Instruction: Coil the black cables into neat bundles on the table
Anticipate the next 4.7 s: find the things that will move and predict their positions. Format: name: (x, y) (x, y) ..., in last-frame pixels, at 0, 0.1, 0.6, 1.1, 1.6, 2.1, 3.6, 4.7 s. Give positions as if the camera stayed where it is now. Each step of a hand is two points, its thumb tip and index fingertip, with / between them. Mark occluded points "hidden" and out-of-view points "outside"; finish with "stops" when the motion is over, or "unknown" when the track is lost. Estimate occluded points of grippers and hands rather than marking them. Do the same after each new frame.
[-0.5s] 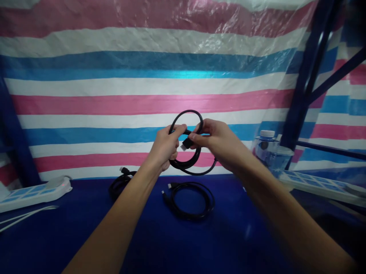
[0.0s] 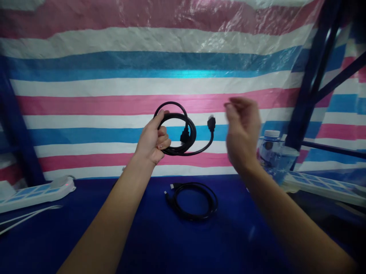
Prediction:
black HDMI cable: (178, 132) (178, 128) (192, 135) (182, 125) (175, 127) (174, 131) (195, 136) (201, 147)
left hand: (166, 109)/(169, 114) (162, 107)/(167, 112) (174, 107)/(184, 109) (159, 97)/(168, 102) (160, 103)/(158, 115) (162, 107)/(163, 110) (183, 112)/(190, 113) (199, 122)/(202, 122)
right hand: (224, 112)/(228, 103) (215, 123)/(213, 118) (212, 145)/(203, 138) (196, 149)/(188, 131) (207, 130)/(199, 115) (193, 135)/(181, 128) (239, 111)/(239, 112) (213, 118)/(206, 115)

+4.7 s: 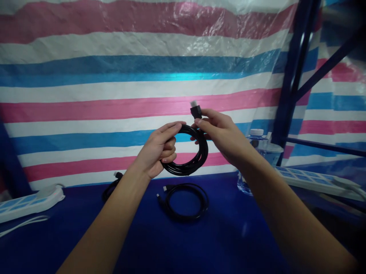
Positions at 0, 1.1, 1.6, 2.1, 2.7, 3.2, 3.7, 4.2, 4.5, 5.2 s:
black HDMI cable: (185, 149) (178, 145) (171, 140) (179, 149) (186, 155) (188, 153) (178, 148) (179, 150) (178, 144) (169, 154)
left hand: (181, 125)/(185, 125) (176, 129)/(175, 121) (166, 129)/(162, 128) (175, 135)/(173, 136) (183, 143)/(178, 145) (182, 142)/(172, 148) (170, 133)/(159, 148) (172, 134)/(162, 146) (172, 132)/(164, 141) (169, 142)/(165, 151)
right hand: (195, 121)/(189, 118) (184, 126)/(186, 116) (180, 132)/(178, 123) (184, 136)/(182, 125) (193, 126)/(186, 138) (190, 132)/(187, 121) (193, 126)/(191, 120) (185, 124)/(180, 120) (212, 112)/(205, 120) (180, 166)/(174, 168)

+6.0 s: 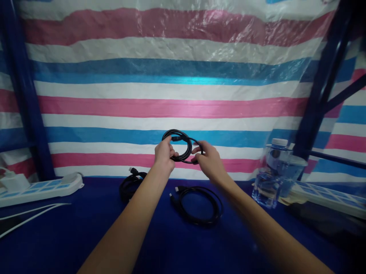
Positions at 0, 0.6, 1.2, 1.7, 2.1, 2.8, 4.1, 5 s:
black HDMI cable: (180, 146) (199, 155) (200, 153) (206, 152) (207, 154) (205, 153) (157, 177) (134, 169)
left hand: (171, 136)/(167, 143) (200, 146)/(192, 152) (199, 133)/(194, 145) (207, 135)/(200, 141) (197, 129)/(199, 141) (199, 140)/(198, 139) (153, 172)/(157, 168) (130, 163)/(128, 165)
right hand: (198, 158)/(196, 145) (204, 146)/(201, 144) (199, 144)/(198, 148) (207, 146)/(202, 141) (212, 138)/(203, 130) (204, 142)/(204, 131) (163, 166)/(161, 167) (137, 163)/(139, 162)

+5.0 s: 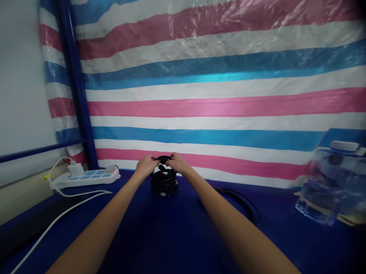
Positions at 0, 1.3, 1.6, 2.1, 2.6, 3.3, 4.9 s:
black HDMI cable: (164, 167) (166, 174) stops
black HDMI cable: (236, 207) (234, 216) (242, 206) (239, 223) (222, 228) (236, 233) (260, 192)
left hand: (160, 161)/(157, 162) (214, 230)/(225, 209) (237, 200)/(230, 207) (201, 195)/(199, 193) (209, 198)/(207, 209) (213, 203)/(209, 214) (286, 179)/(269, 148)
right hand: (165, 161)/(167, 160) (241, 242)/(222, 231) (267, 214)/(256, 192) (262, 205)/(250, 194) (270, 197)/(268, 203) (281, 199)/(265, 196) (253, 162)/(253, 167)

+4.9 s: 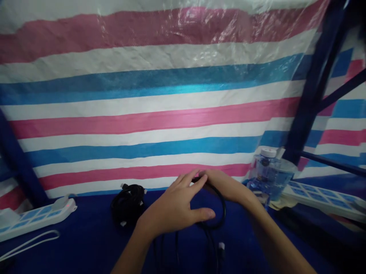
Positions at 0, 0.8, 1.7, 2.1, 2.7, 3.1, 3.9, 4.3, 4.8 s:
black HDMI cable: (203, 213) (185, 189) (200, 177) (196, 174) (178, 206) (184, 192) (175, 198) (185, 194) (184, 212)
left hand: (212, 210)/(207, 171) (167, 152)/(168, 171) (182, 163)/(190, 174) (188, 169)/(186, 169) (175, 158)/(178, 183) (174, 155)/(176, 161) (176, 168)/(180, 163) (174, 161)/(165, 188) (183, 169)/(183, 194)
right hand: (198, 184)/(197, 188) (196, 153)/(193, 163) (226, 143)/(229, 173) (218, 148)/(219, 177) (175, 171)/(181, 184) (200, 148)/(205, 164) (174, 170)/(184, 190) (190, 156)/(187, 154) (189, 187)/(173, 182)

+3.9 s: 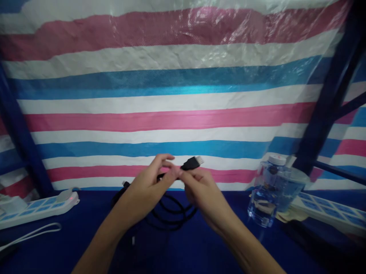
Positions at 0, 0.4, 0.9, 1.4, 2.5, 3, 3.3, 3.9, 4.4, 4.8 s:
black HDMI cable: (174, 199) (185, 196) (183, 215) (186, 205) (196, 204) (192, 224) (168, 172) (169, 163) (193, 187) (207, 197)
left hand: (178, 169)/(182, 164) (176, 161)/(165, 189) (185, 170)/(183, 196) (180, 158)/(166, 185) (183, 162)/(171, 193) (207, 207)/(207, 209) (161, 153)/(152, 170) (154, 150)/(143, 174) (191, 171)/(186, 184) (166, 152)/(176, 154)
right hand: (175, 171)/(184, 192) (193, 158)/(190, 155) (190, 190)/(174, 183) (189, 183)/(193, 197) (201, 182)/(193, 172) (199, 192)/(182, 177) (192, 187)/(185, 178) (191, 169)/(199, 163) (190, 174)/(189, 178) (207, 188)/(213, 193)

